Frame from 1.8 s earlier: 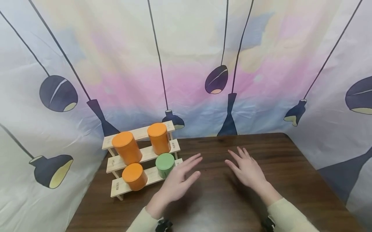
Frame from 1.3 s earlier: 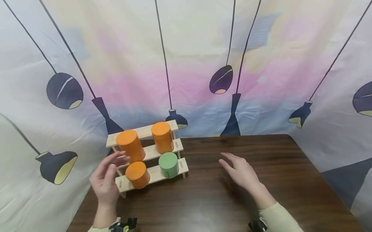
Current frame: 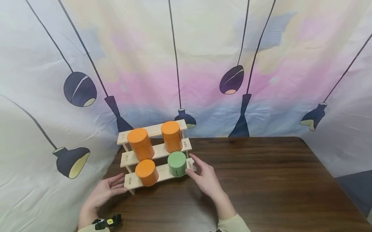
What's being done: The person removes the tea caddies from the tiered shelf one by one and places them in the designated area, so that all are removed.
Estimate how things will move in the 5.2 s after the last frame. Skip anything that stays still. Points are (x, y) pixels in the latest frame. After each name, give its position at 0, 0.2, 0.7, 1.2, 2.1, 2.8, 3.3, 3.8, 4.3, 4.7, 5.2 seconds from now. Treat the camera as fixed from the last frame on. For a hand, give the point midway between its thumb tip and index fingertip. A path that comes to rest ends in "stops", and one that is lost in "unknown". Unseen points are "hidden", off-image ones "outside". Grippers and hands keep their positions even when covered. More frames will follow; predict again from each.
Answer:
wooden three-tier shelf: (157, 154) (157, 154) (159, 153) (167, 149) (172, 148) stops
short green tea caddy: (177, 164) (177, 164) (179, 163) (185, 162) (189, 160) (189, 161) (189, 161) (190, 161) (191, 161) (193, 162) (208, 160)
short orange tea caddy: (147, 173) (147, 173) (149, 171) (155, 168) (159, 165) stops
left hand: (120, 182) (122, 182) (124, 181) (130, 175) (136, 171) stops
right hand: (183, 162) (182, 163) (179, 163) (182, 162) (184, 161) (184, 162) (184, 162) (184, 162) (185, 163) (187, 164) (203, 161)

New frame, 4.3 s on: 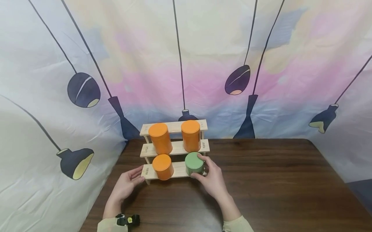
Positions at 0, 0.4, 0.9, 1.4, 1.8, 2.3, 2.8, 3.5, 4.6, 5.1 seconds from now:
short green tea caddy: (195, 164) (197, 164) (212, 162) (228, 162) (230, 165) (229, 159) (227, 150) stops
right hand: (189, 165) (191, 166) (208, 164) (225, 163) (227, 165) (225, 157) (223, 147) (220, 149) stops

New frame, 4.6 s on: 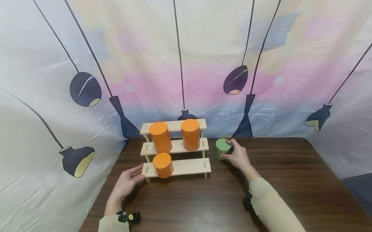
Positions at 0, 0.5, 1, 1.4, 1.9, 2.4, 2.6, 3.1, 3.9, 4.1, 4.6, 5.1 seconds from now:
right hand: (219, 149) (219, 149) (220, 147) (223, 144) (225, 146) (224, 147) (222, 147) (213, 151) (180, 169) (173, 168) (161, 162) (155, 164)

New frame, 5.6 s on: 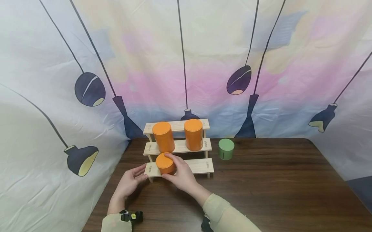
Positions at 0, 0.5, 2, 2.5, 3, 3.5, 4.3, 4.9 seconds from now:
short orange tea caddy: (166, 164) (166, 164) (169, 166) (177, 166) (184, 166) (195, 168) (215, 172) (239, 165)
right hand: (158, 165) (158, 165) (161, 167) (169, 166) (177, 166) (188, 169) (210, 171) (234, 163)

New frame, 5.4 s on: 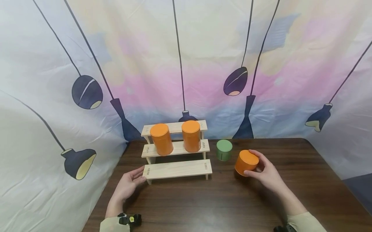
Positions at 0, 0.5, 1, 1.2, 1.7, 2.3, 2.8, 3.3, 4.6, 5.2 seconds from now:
short orange tea caddy: (246, 163) (247, 162) (245, 158) (243, 157) (241, 154) stops
right hand: (243, 161) (244, 160) (241, 159) (240, 157) (238, 155) (238, 153) (238, 153) (239, 154) (238, 153) (241, 149)

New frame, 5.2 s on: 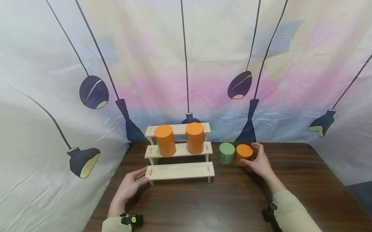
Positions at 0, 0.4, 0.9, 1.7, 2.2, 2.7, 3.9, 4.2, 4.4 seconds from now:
right hand: (243, 152) (247, 149) (247, 147) (245, 145) (237, 143) (222, 144) (202, 143) (198, 140) (196, 137)

